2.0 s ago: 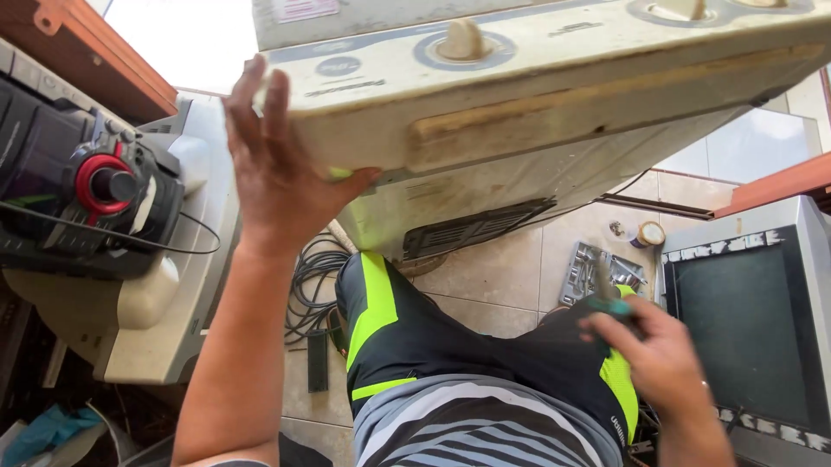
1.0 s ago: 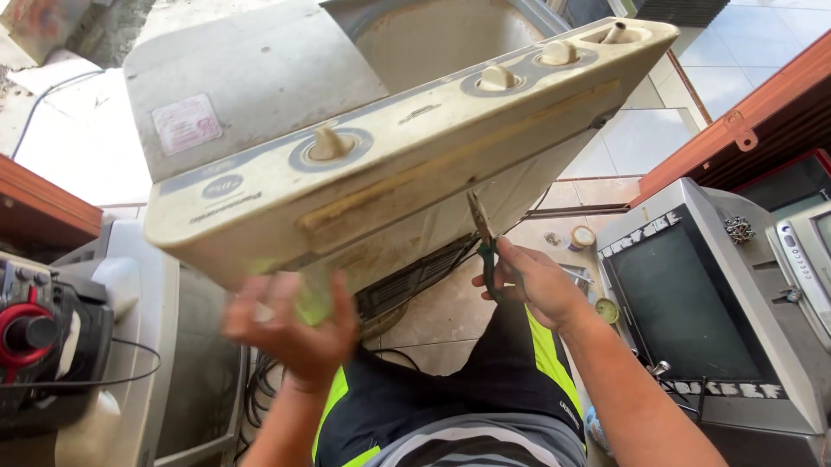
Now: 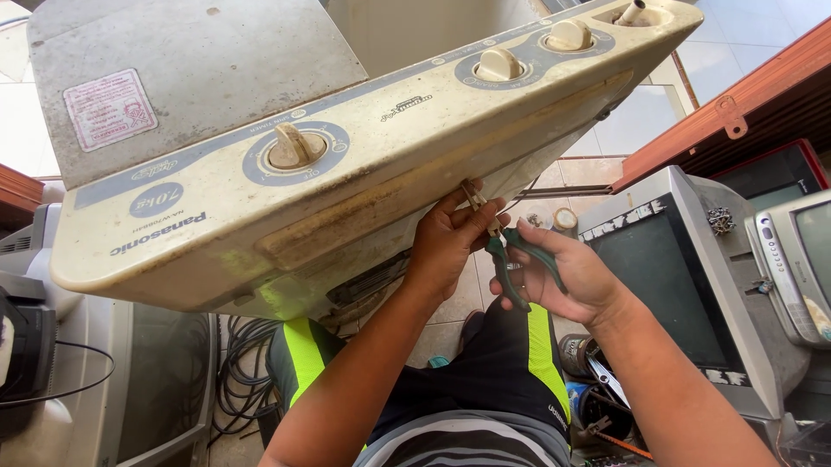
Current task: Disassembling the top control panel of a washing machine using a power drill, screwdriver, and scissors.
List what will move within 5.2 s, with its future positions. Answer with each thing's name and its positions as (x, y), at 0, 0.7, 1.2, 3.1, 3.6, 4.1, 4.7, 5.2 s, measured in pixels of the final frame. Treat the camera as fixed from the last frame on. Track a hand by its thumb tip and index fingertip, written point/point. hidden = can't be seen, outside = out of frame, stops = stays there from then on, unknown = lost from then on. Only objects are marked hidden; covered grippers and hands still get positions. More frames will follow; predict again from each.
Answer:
green-handled needle-nose pliers: (495, 233) (497, 234) (493, 237) (519, 297) (491, 315) (496, 305) (479, 271) (461, 225)
left hand: (494, 207)/(484, 186) (513, 203)/(520, 227) (562, 212)/(514, 230) unknown
right hand: (518, 219)/(525, 262) (508, 228)/(495, 249) (505, 221)/(473, 260) (519, 299)/(514, 326) (490, 321)/(498, 345) (491, 321)/(495, 323) (472, 281)/(474, 296) (450, 240)/(456, 260)

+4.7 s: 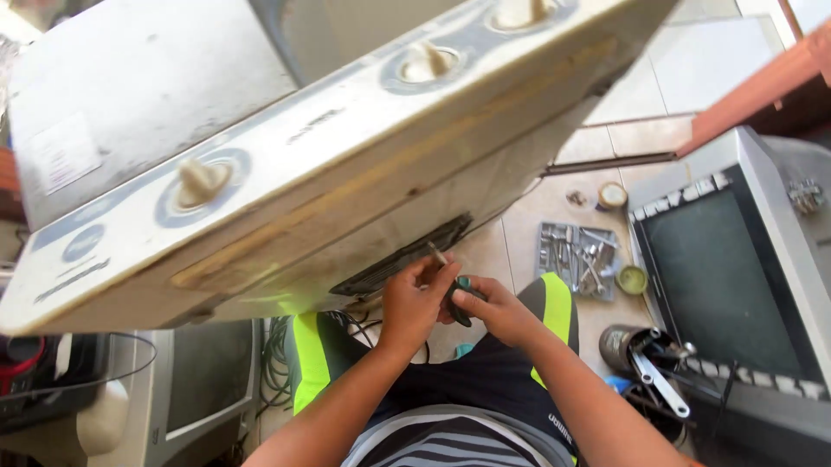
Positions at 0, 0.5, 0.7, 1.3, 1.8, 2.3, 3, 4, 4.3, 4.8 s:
green-handled needle-nose pliers: (457, 282) (430, 235) (428, 227) (417, 229) (409, 238) (399, 247) (472, 207) (459, 168) (541, 277) (494, 309)
small rusty screw: (413, 192) (413, 192) (413, 192) (413, 192) (412, 202) (400, 218) (422, 197) hidden hidden hidden
left hand: (458, 263)/(452, 259) (420, 222)/(418, 218) (419, 222)/(418, 216) (414, 219)/(407, 216) (408, 225)/(399, 220) (429, 230)/(389, 231) (495, 202)/(465, 205) (190, 243)/(147, 223) (124, 264)/(104, 234) (42, 281)/(60, 259)
right hand: (449, 292)/(452, 307) (421, 250)/(430, 270) (427, 249)/(423, 264) (416, 250)/(400, 257) (396, 275)/(376, 265) (394, 273)/(389, 270) (495, 225)/(491, 229) (480, 176)/(517, 173) (539, 303)/(551, 297) (493, 285)/(512, 288)

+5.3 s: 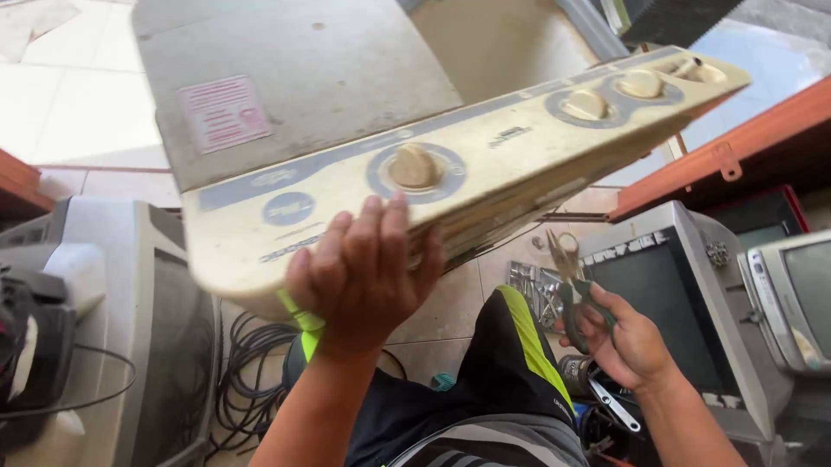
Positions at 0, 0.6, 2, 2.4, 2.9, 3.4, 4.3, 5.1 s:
green-handled needle-nose pliers: (574, 284) (562, 265) (565, 263) (565, 275) (540, 242) (534, 239) (514, 248) (547, 235)
left hand: (434, 236)/(391, 209) (450, 237)/(397, 207) (450, 238)/(399, 213) (450, 247)/(409, 229) (543, 239)/(535, 235) (544, 238)/(539, 233) (539, 241)/(533, 236) (545, 234)/(542, 230)
right hand: (595, 286)/(603, 322) (590, 267)/(604, 304) (593, 272)/(594, 297) (584, 279)/(567, 294) (544, 245)/(532, 265) (539, 247)/(507, 254) (492, 285)/(476, 278) (543, 259)/(537, 259)

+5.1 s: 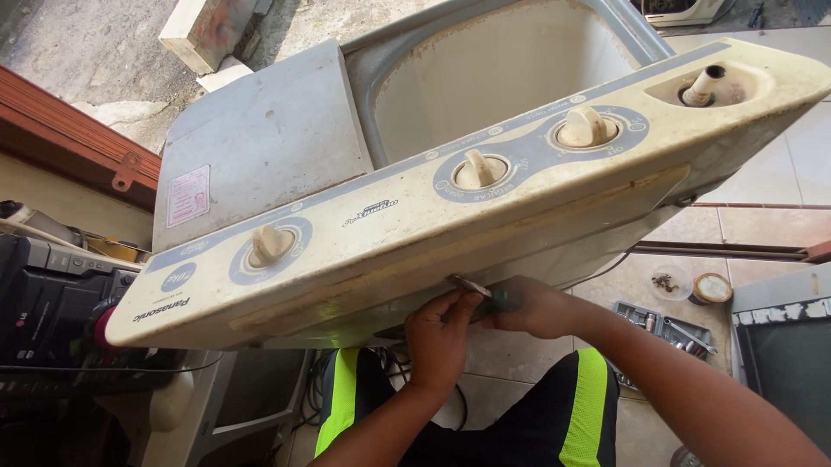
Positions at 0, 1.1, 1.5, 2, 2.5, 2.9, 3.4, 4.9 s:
green-handled needle-nose pliers: (491, 296) (479, 291) (509, 267) (468, 299) (450, 290) (504, 276) (475, 298) (516, 277)
left hand: (476, 297)/(478, 291) (472, 290)/(461, 298) (488, 266)/(500, 279) (466, 297)/(449, 301) (453, 293)/(433, 301) (488, 279)/(493, 284) (472, 293)/(459, 294) (496, 281)/(497, 287)
right hand: (483, 324)/(485, 321) (460, 321)/(473, 322) (524, 282)/(557, 278) (461, 333)/(464, 329) (445, 308)/(458, 313) (510, 286)/(533, 284) (458, 323)/(467, 324) (532, 290)/(552, 290)

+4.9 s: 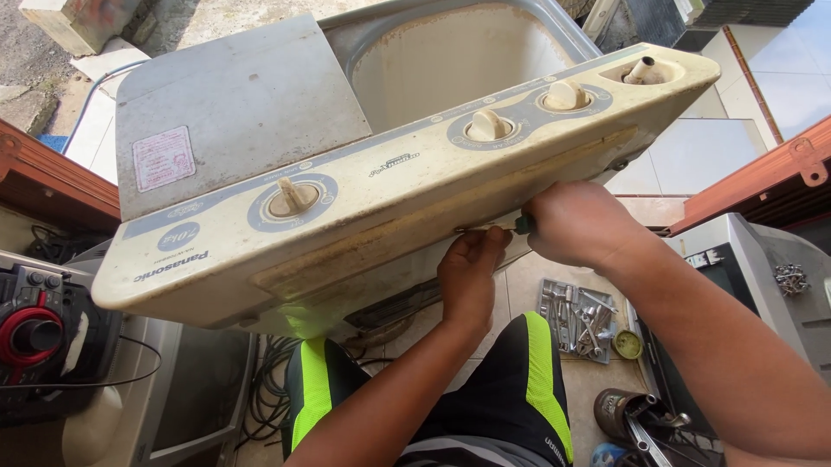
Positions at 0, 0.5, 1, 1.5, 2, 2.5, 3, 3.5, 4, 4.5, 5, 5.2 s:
green-handled needle-nose pliers: (514, 224) (474, 252) (512, 218) (448, 332) (363, 392) (427, 363) (457, 314) (463, 288) (450, 261) (449, 253) (451, 255) (484, 241)
left hand: (499, 228)/(496, 237) (478, 246)/(462, 250) (496, 223)/(502, 228) (445, 316)/(445, 311) (362, 385)/(366, 383) (429, 352)/(425, 352) (462, 309)/(444, 308) (470, 288)/(454, 287) (454, 256)/(447, 250) (447, 249)/(442, 243) (449, 250)/(444, 245) (465, 252)/(460, 249)
right hand: (531, 231)/(543, 233) (459, 264)/(474, 276) (538, 220)/(552, 226) (478, 259)/(477, 254) (490, 221)/(484, 223) (464, 279)/(466, 272) (433, 332)/(468, 326) (434, 316)/(450, 317) (423, 289)/(432, 287) (429, 278)/(452, 271) (432, 267)/(451, 262) (479, 251)/(503, 236)

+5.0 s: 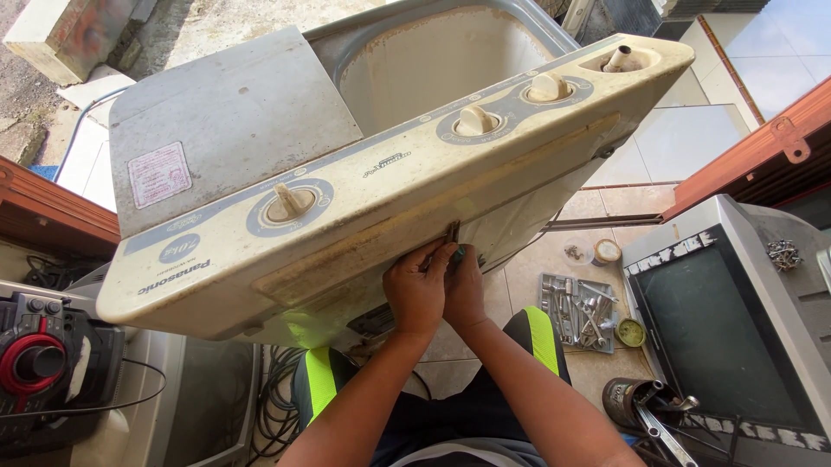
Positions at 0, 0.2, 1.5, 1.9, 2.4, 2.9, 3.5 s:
green-handled needle-nose pliers: (453, 250) (485, 234) (480, 238) (509, 199) (441, 340) (356, 380) (389, 370)
left hand: (452, 244)/(446, 240) (468, 245)/(462, 243) (470, 243)/(464, 237) (508, 251)/(496, 235) (439, 309)/(444, 328) (370, 348)/(373, 370) (411, 357)/(408, 384)
right hand: (435, 264)/(453, 258) (481, 245)/(503, 229) (476, 252)/(495, 234) (545, 179)/(537, 180) (472, 295)/(462, 279) (467, 231)/(463, 239) (462, 236)/(471, 249)

